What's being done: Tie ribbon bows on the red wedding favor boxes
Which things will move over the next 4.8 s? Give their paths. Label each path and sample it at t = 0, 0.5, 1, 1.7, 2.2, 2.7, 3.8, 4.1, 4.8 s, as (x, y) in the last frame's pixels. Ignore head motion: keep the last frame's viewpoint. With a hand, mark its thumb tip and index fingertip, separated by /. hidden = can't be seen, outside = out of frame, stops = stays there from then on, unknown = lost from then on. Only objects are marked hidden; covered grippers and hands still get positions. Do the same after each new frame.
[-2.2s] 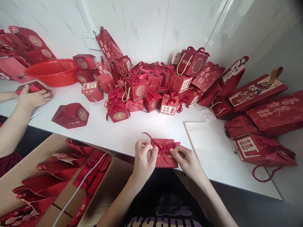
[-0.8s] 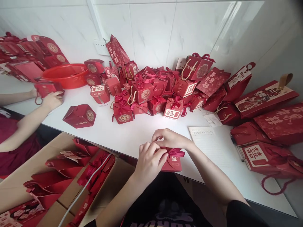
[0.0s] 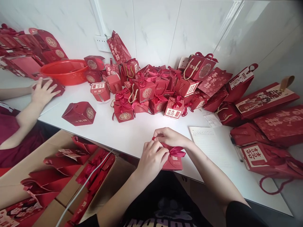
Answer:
red favor box with ribbon bow: (171, 158) (172, 157) (172, 156) (173, 155) (170, 154) (170, 156) (173, 144) (173, 144) (175, 142)
left hand: (167, 151)/(167, 153) (167, 152)/(169, 154) (168, 150)/(168, 153) (169, 149)/(171, 141) (159, 151)/(152, 162) (160, 152)/(152, 158) (158, 151)/(158, 163) (170, 157)/(167, 167) (168, 158)/(166, 164)
right hand: (155, 139)/(155, 142) (173, 126)/(172, 134) (178, 131)/(181, 134) (178, 150)/(187, 161) (179, 148)/(186, 160) (180, 148)/(186, 159) (187, 154)/(188, 137) (183, 153)/(188, 143) (182, 157)/(184, 162)

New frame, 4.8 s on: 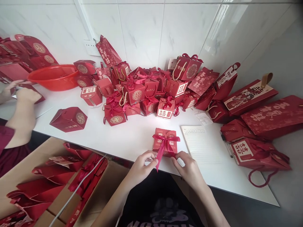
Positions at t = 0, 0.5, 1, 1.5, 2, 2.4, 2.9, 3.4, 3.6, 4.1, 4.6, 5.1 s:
red favor box with ribbon bow: (165, 143) (165, 143) (165, 143) (164, 145) (170, 150) (171, 150) (168, 154) (169, 153) (168, 154) (166, 156) (169, 152) (170, 150)
left hand: (159, 159)/(157, 165) (145, 138)/(147, 141) (159, 141)/(156, 140) (161, 139)/(156, 140) (159, 144)/(160, 147) (163, 153)/(164, 158) (155, 150)/(161, 144) (154, 157)/(153, 160) (158, 155)/(155, 156) (161, 154)/(157, 149) (158, 153)/(155, 150) (153, 144)/(147, 151)
right hand: (173, 157)/(175, 163) (184, 155)/(185, 147) (165, 157)/(175, 128) (164, 159)/(168, 126) (169, 167)/(175, 127) (170, 169)/(177, 127) (168, 173)/(174, 130) (168, 171)/(174, 129) (167, 173)/(173, 130) (166, 176)/(171, 131) (167, 170)/(177, 129) (169, 166)/(181, 128)

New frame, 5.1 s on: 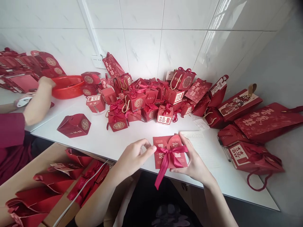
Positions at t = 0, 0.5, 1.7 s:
red favor box with ribbon bow: (169, 152) (168, 152) (176, 155)
left hand: (154, 146)/(149, 153) (152, 145)/(149, 154) (148, 145)/(153, 137)
right hand: (169, 168)/(179, 132) (167, 167)/(177, 133) (174, 164)/(205, 135)

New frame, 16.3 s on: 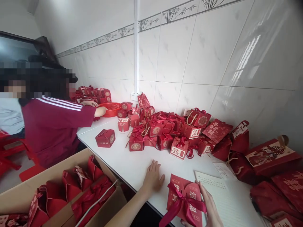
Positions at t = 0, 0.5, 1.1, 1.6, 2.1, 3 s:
red favor box with ribbon bow: (185, 199) (174, 199) (160, 169) (173, 165) (189, 168) (202, 162)
left hand: (162, 176)/(160, 165) (160, 174)/(161, 167) (142, 166)/(142, 157) (165, 173)/(170, 178) unknown
right hand: (188, 209)/(200, 183) (176, 204)/(185, 178) (161, 181)/(173, 147) (171, 178)/(188, 144) (191, 175)/(213, 147) (203, 174)/(231, 154)

